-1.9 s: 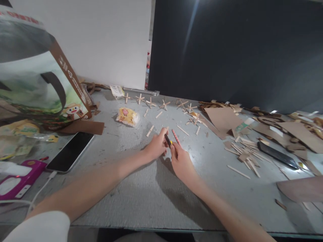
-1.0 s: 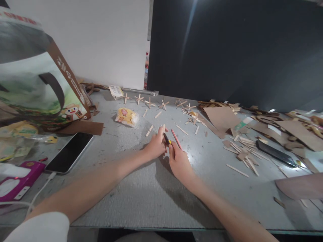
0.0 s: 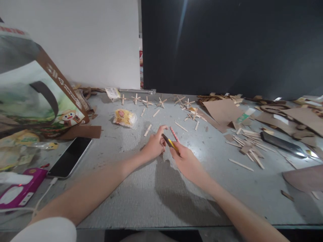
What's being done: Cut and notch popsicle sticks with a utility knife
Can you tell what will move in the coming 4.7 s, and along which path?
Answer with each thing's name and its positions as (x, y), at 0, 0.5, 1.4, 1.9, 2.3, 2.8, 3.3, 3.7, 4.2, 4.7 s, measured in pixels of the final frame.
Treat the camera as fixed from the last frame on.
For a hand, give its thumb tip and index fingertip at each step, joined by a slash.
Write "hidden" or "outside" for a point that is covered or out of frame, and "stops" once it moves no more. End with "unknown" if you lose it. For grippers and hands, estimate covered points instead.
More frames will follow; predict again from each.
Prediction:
yellow and black utility knife: (171, 144) (173, 143) (170, 141) (170, 142) (170, 142) (180, 135) (181, 135) (181, 135) (180, 136) (173, 145)
wooden popsicle stick: (164, 136) (164, 137) (159, 128) (160, 129) (159, 129) (165, 131) (163, 137) (160, 141) stops
left hand: (164, 145)/(168, 130) (164, 146)/(171, 131) (168, 134)/(162, 122) (166, 135)/(163, 123) (167, 135)/(164, 124) (163, 132)/(165, 137) (163, 137)/(165, 136) (160, 133)/(163, 132) (161, 146)/(165, 135) (165, 145)/(164, 133)
right hand: (171, 148)/(169, 153) (174, 148)/(171, 140) (170, 146)/(165, 142) (170, 145)/(165, 142) (170, 146)/(165, 144) (178, 139)/(175, 139) (180, 138)/(177, 141) (179, 138)/(176, 141) (179, 139)/(175, 138) (174, 145)/(167, 143)

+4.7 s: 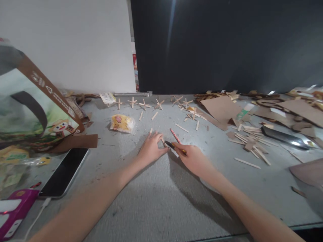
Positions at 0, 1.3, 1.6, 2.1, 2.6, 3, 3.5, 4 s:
yellow and black utility knife: (176, 149) (174, 145) (170, 142) (169, 142) (177, 135) (182, 139) (180, 143) (180, 144)
wooden popsicle stick: (164, 143) (164, 143) (164, 142) (164, 142) (163, 129) (165, 128) (166, 131) (168, 131)
left hand: (168, 149)/(165, 136) (168, 149)/(166, 136) (169, 149)/(166, 136) (169, 149)/(166, 137) (160, 138)/(156, 125) (173, 136)/(166, 122) (171, 137)/(168, 126) (171, 139)/(171, 127)
right hand: (177, 149)/(169, 147) (175, 144)/(175, 150) (173, 146)/(176, 150) (175, 144)/(177, 147) (177, 137)/(170, 135) (181, 141)/(174, 133) (181, 146)/(174, 136) (180, 147)/(174, 138)

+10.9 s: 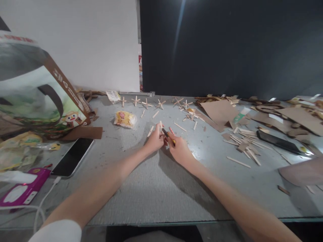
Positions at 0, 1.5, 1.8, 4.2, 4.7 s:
yellow and black utility knife: (171, 138) (172, 137) (173, 138) (188, 145) (187, 140)
wooden popsicle stick: (161, 128) (163, 133) (164, 133) (160, 130) (166, 135)
left hand: (165, 137)/(166, 127) (166, 136)/(170, 127) (167, 136)/(170, 129) (167, 133)/(165, 122) (171, 140)/(166, 124)
right hand: (169, 140)/(163, 139) (173, 140)/(166, 137) (173, 140)/(167, 138) (188, 136)/(183, 137) (187, 142)/(188, 144)

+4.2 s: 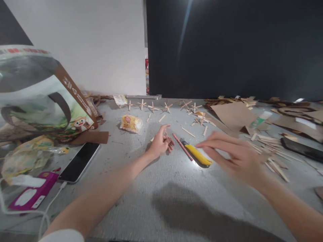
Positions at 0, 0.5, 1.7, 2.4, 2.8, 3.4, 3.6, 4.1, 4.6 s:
yellow and black utility knife: (198, 155) (197, 147) (199, 145) (200, 144) (195, 154) (193, 157) (193, 157) (199, 154) (203, 145)
wooden popsicle stick: (166, 134) (173, 141) (179, 156) (183, 156) (184, 159) (189, 165) (189, 164) (182, 159) (180, 151)
left hand: (174, 139)/(171, 127) (178, 146)/(173, 129) (175, 160)/(178, 159) (176, 153)/(174, 157) (178, 157)/(177, 159) (181, 159)/(178, 160) (181, 159)/(177, 161) (175, 154)/(172, 159) (175, 153)/(168, 159)
right hand: (198, 145)/(192, 145) (196, 148)/(197, 151) (199, 146)/(197, 147) (196, 145)/(197, 149) (184, 159)/(190, 162) (183, 161)/(194, 168) (183, 162)/(196, 167) (191, 157)/(199, 165) (191, 147)/(203, 154)

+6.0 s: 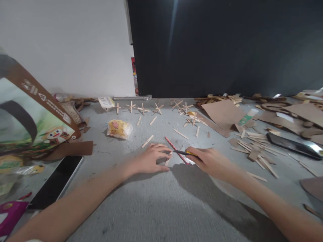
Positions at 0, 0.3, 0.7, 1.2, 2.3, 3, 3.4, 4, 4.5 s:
yellow and black utility knife: (188, 154) (183, 156) (178, 155) (179, 155) (178, 154) (177, 154) (177, 155) (177, 155) (174, 154)
left hand: (169, 171)/(170, 162) (170, 171)/(171, 154) stops
right hand: (187, 156)/(188, 160) (184, 157)/(186, 159) (176, 156)/(183, 156) stops

